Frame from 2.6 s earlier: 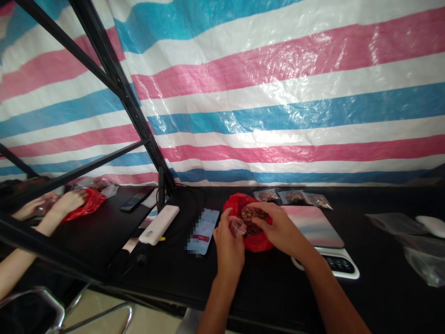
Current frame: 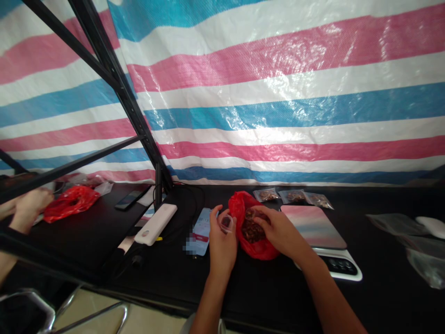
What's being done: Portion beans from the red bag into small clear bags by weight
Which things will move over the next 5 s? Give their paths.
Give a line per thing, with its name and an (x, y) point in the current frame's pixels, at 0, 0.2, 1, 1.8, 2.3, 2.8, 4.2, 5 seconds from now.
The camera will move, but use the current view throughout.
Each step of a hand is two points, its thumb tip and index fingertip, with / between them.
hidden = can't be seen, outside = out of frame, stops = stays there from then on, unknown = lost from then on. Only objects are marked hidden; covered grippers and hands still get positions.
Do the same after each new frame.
small clear zip bag: (227, 223) (231, 225) (237, 227) (234, 230) (232, 232) (228, 230) (238, 229) (232, 227)
small clear plastic scoop cup: (252, 217) (251, 211) (249, 210) (263, 221) (261, 228) (255, 232) (246, 214) (252, 224)
left hand: (234, 216)/(222, 206) (237, 221)/(229, 211) (239, 223)/(235, 219) unknown
right hand: (255, 217)/(247, 211) (256, 214)/(249, 203) (256, 214)/(243, 204) (264, 223)/(257, 216) (266, 232)/(254, 223) (262, 236)/(249, 229) (254, 217)/(242, 207) (253, 226)/(250, 220)

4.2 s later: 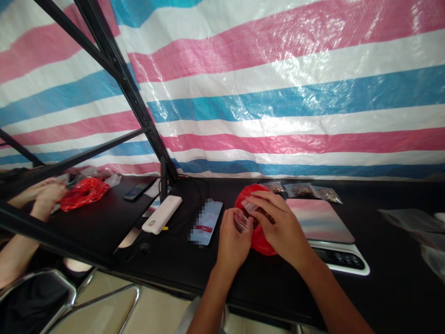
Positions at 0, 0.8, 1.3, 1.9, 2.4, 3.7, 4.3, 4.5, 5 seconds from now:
small clear zip bag: (241, 221) (234, 219) (235, 218) (240, 222) (234, 219) (230, 216) (228, 217) (226, 216) (230, 216)
small clear plastic scoop cup: (250, 206) (256, 217) (253, 208) (244, 216) (236, 215) (260, 213) (253, 215) (254, 215) (253, 206)
left hand: (248, 218)/(244, 215) (247, 223)/(241, 207) (245, 216)/(232, 197) (244, 224)/(235, 201) (238, 220)/(234, 208) (241, 213)/(233, 214) (241, 214)/(233, 216) (239, 213)/(232, 214) (240, 209)/(234, 213)
right hand: (258, 209)/(246, 200) (257, 218)/(254, 212) (258, 212)/(253, 203) (251, 219)/(236, 211) (243, 217)/(229, 210) (267, 213)/(254, 204) (257, 216)/(250, 209) (253, 215)/(248, 207) (259, 210)/(250, 200)

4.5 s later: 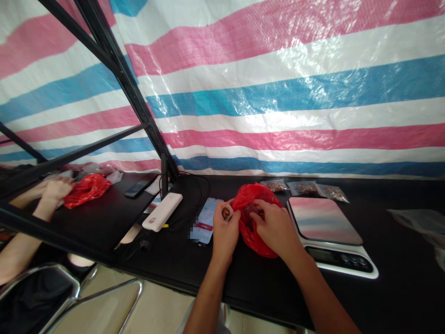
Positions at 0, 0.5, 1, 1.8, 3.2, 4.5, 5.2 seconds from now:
small clear zip bag: (227, 214) (231, 214) (239, 218) (228, 212) (327, 222) (327, 222) (286, 201)
small clear plastic scoop cup: (256, 213) (255, 204) (245, 210) (259, 211) (263, 212) stops
left hand: (240, 211)/(233, 212) (241, 208)/(235, 211) (244, 214)/(244, 212) (235, 207)/(225, 203) (243, 212)/(246, 204) (240, 212)/(246, 208) (231, 211)/(236, 208)
right hand: (255, 213)/(250, 205) (262, 208)/(252, 198) (254, 212)/(234, 203) (254, 212)/(248, 201) (335, 196)/(331, 195) (330, 197)/(329, 191) (288, 203)/(278, 189)

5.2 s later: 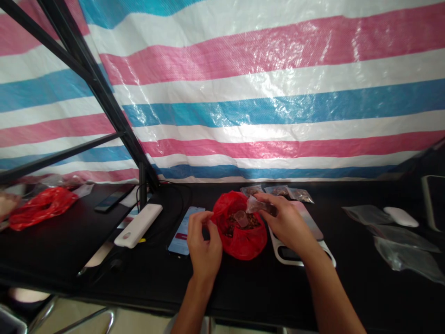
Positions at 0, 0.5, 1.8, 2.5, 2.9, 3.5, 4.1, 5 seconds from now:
small clear zip bag: (260, 206) (248, 208) (293, 216) (293, 212) (261, 205) (270, 205) (298, 216) (298, 216)
right hand: (262, 208)/(254, 195) (252, 209)/(242, 202) (305, 203)/(298, 194) (288, 212)/(288, 201) (264, 207)/(257, 200) (271, 207)/(265, 199) (316, 199)/(307, 191) (306, 204)/(298, 198)

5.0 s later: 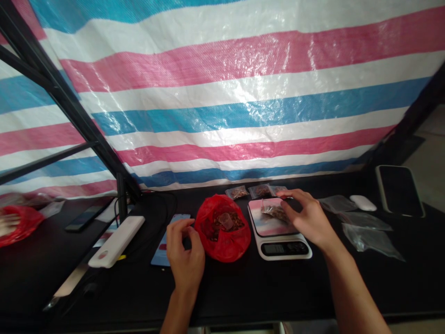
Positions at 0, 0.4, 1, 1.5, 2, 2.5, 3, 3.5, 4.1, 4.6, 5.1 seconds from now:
small clear zip bag: (275, 212) (270, 209) (244, 216) (272, 208) (274, 212) (274, 212) (271, 209) (246, 214) (261, 209) (274, 213) (272, 212)
left hand: (191, 227)/(194, 222) (192, 227)/(196, 223) (188, 227)/(192, 222) (191, 226)/(194, 222) (194, 227)/(198, 224) (199, 228)/(204, 226) (199, 227)/(206, 226) (197, 228)/(204, 226) (195, 228)/(202, 227) (199, 228)/(206, 226) (203, 227)/(211, 227)
right hand: (283, 201)/(276, 196) (268, 209)/(263, 202) (248, 214)/(238, 214) (273, 209)/(267, 199) (288, 196)/(283, 190) (280, 202)/(273, 197) (272, 212)/(268, 202) (251, 215)/(242, 210) (263, 210)/(256, 205) (285, 197)/(280, 192) (282, 202)/(276, 197)

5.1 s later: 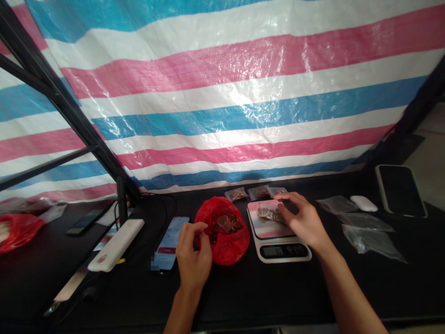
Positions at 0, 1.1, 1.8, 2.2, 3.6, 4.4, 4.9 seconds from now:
small clear zip bag: (270, 213) (211, 220) (215, 232) (214, 234) (226, 232) (306, 189) (293, 195)
left hand: (201, 230)/(208, 229) (203, 223)/(205, 211) (202, 225)/(215, 222) (205, 227)/(218, 226) (217, 226)/(221, 226) (201, 228)/(213, 221) (199, 230)/(211, 231)
right hand: (280, 204)/(274, 198) (213, 226)/(210, 223) (220, 221)/(219, 225) (213, 225)/(214, 228) (224, 222)/(224, 225) (302, 188)/(302, 186) (324, 206)/(320, 205)

